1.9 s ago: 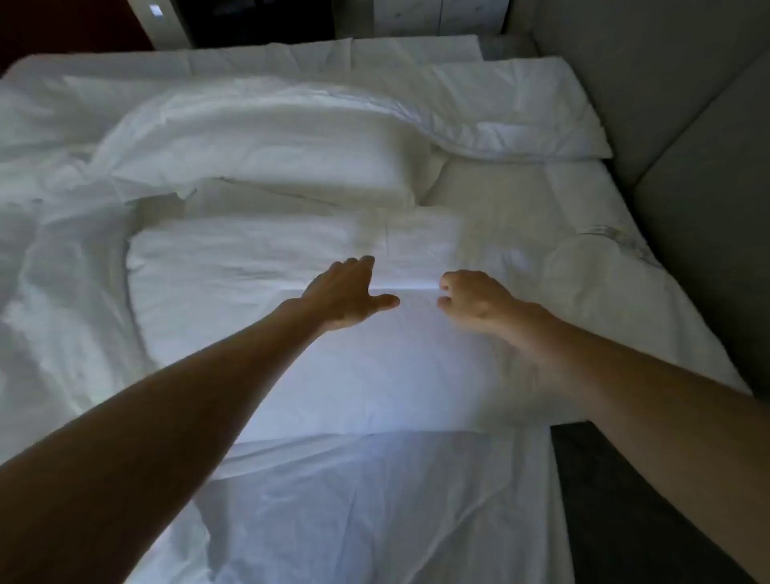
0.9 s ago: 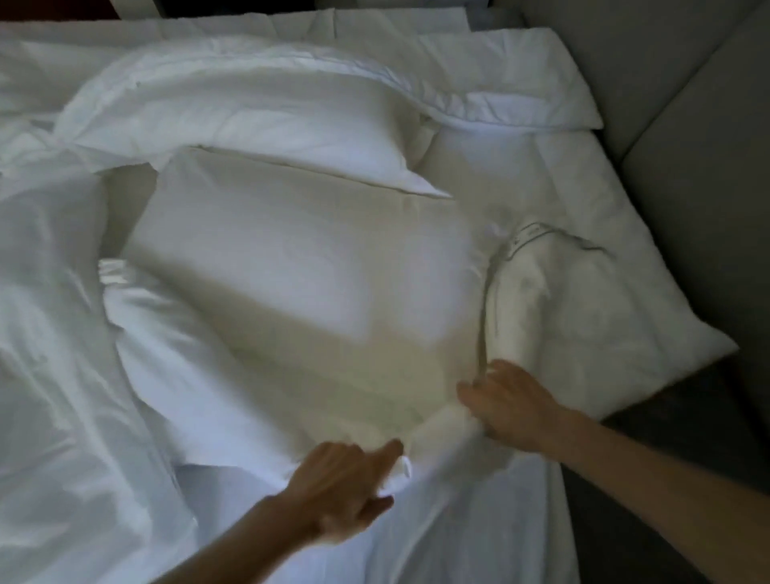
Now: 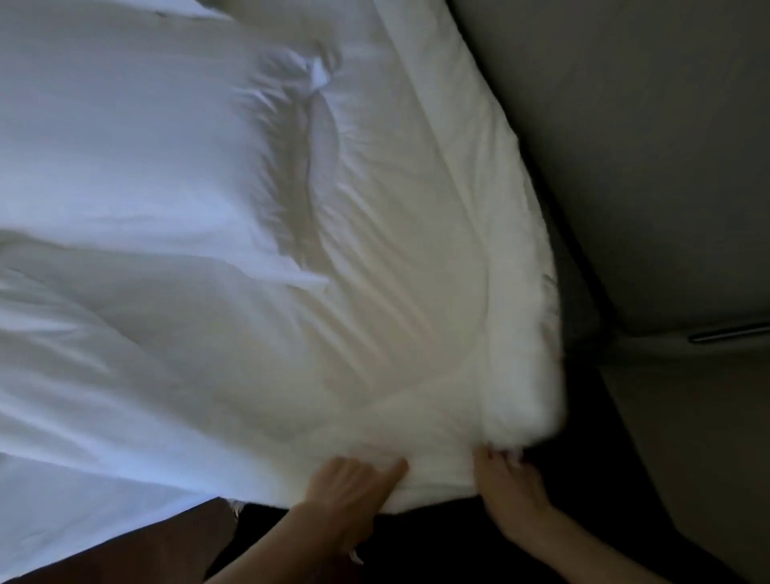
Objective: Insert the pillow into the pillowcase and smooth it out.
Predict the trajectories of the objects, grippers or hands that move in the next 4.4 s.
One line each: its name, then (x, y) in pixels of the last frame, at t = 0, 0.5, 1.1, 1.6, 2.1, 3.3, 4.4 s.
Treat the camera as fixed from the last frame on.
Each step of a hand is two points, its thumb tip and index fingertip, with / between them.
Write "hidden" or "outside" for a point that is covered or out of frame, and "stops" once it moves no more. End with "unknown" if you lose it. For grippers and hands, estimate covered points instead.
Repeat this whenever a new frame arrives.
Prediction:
white quilted duvet: (301, 325) (352, 323) (235, 344) (95, 348) outside outside outside
left hand: (369, 493)/(401, 449) (412, 420)/(387, 426) (408, 509)/(396, 432) (147, 497)/(143, 463) outside outside outside
right hand: (496, 495)/(495, 483) (499, 434)/(498, 388) (533, 467)/(526, 413) (228, 535)/(241, 512) outside/(121, 521) outside outside

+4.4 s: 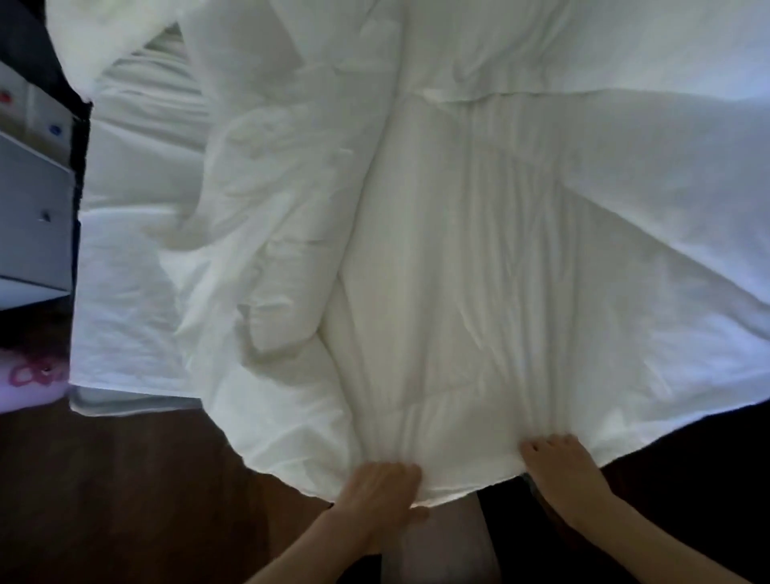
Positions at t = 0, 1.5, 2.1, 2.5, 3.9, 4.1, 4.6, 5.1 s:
white quilted duvet: (457, 205) (212, 205) (113, 193) (172, 181) (128, 189) (152, 171) (113, 101) (161, 108)
left hand: (429, 510)/(407, 484) (28, 444)/(44, 442) outside (21, 265)/(23, 254) outside outside (40, 154)/(69, 154) outside
right hand: (569, 528)/(550, 495) (138, 432)/(179, 389) (68, 380)/(60, 385) (58, 358)/(51, 374) outside/(18, 407) outside/(42, 405) outside/(37, 245) outside/(8, 250)

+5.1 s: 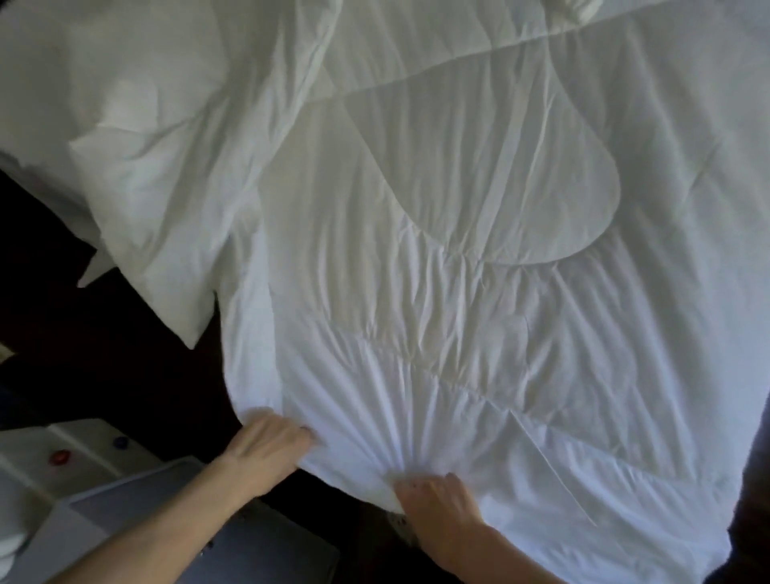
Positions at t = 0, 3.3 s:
right hand: (411, 520)/(405, 497) (53, 147)/(112, 136)

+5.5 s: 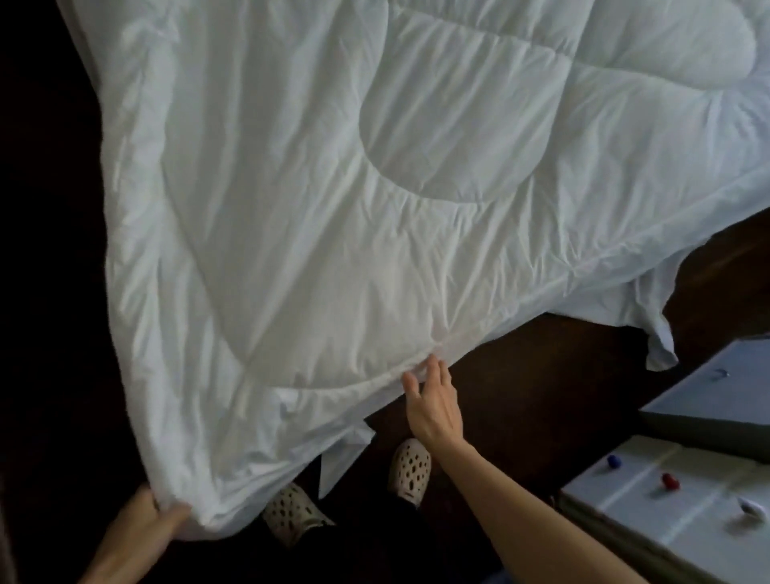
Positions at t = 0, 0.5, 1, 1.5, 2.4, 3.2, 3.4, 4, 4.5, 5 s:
white quilted duvet: (409, 157) (354, 242) (359, 254) (370, 195) (328, 132) (302, 96) (278, 70) (289, 61) (237, 17) outside
left hand: (206, 495)/(188, 477) (247, 453)/(237, 452) (161, 497)/(163, 502) (137, 484)/(117, 504) (114, 153)/(132, 153) outside/(7, 162) outside/(61, 49) outside outside outside
right hand: (406, 371)/(431, 353) (374, 377)/(380, 379) (400, 415)/(388, 448) (367, 463)/(402, 477) (185, 292)/(177, 289) (47, 288)/(101, 301) (13, 214)/(65, 217) (82, 29)/(88, 43) outside outside

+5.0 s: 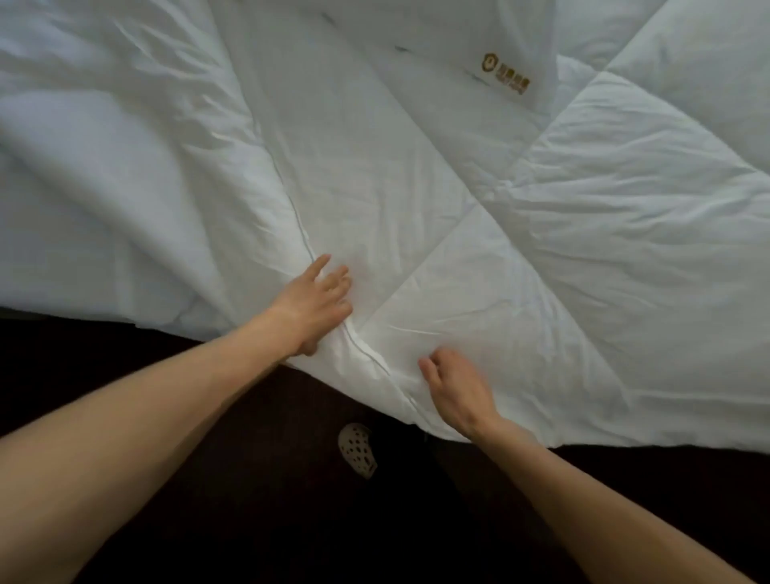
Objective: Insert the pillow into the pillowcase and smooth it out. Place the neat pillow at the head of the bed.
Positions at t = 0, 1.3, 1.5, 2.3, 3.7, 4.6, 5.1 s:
white quilted duvet: (493, 217) (349, 221) (316, 240) (274, 205) (446, 146) stops
left hand: (316, 344)/(346, 295) (59, 286)/(75, 251) outside outside outside (159, 252)/(146, 214) (174, 235)/(170, 214)
right hand: (424, 356)/(433, 373) (155, 360)/(168, 348) (100, 441)/(102, 420) (63, 384)/(77, 388) (30, 390)/(67, 353) (307, 296)/(355, 281) (357, 247)/(414, 253)

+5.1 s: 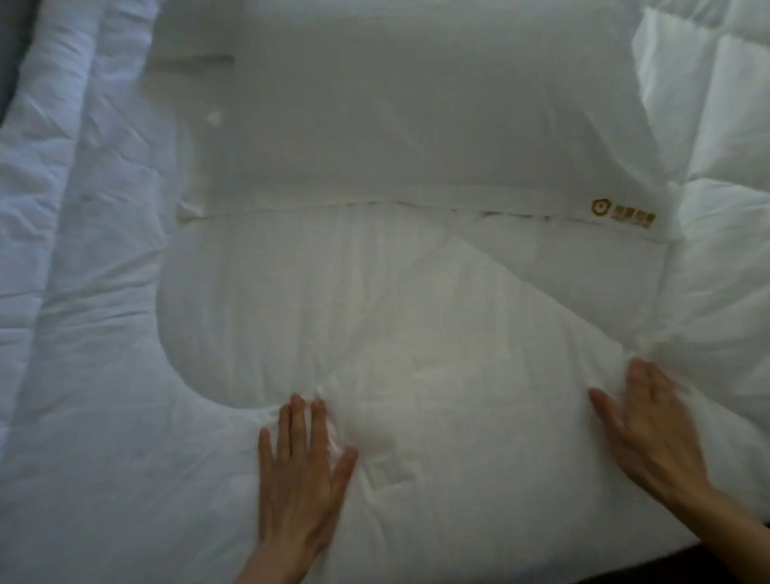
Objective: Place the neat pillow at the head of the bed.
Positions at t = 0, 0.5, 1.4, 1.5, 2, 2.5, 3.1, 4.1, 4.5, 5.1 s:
white pillow with gold logo: (421, 102) (419, 76) (448, 196) (412, 227) (379, 208) (366, 246) (387, 272) (410, 305) (417, 294) (159, 315)
left hand: (348, 446)/(316, 415) (445, 292)/(414, 263) (393, 305)/(381, 319) (307, 320)/(291, 336) (362, 363)/(332, 316) (224, 398)/(244, 432) (380, 389)/(360, 341) (305, 116)/(294, 139) (275, 234)/(262, 278) outside
right hand: (592, 388)/(636, 369) (605, 170)/(674, 167) (462, 438)/(509, 469) (447, 410)/(457, 437) (483, 327)/(517, 277) (544, 338)/(537, 372) (483, 286)/(533, 266) (445, 107)/(467, 109) unknown

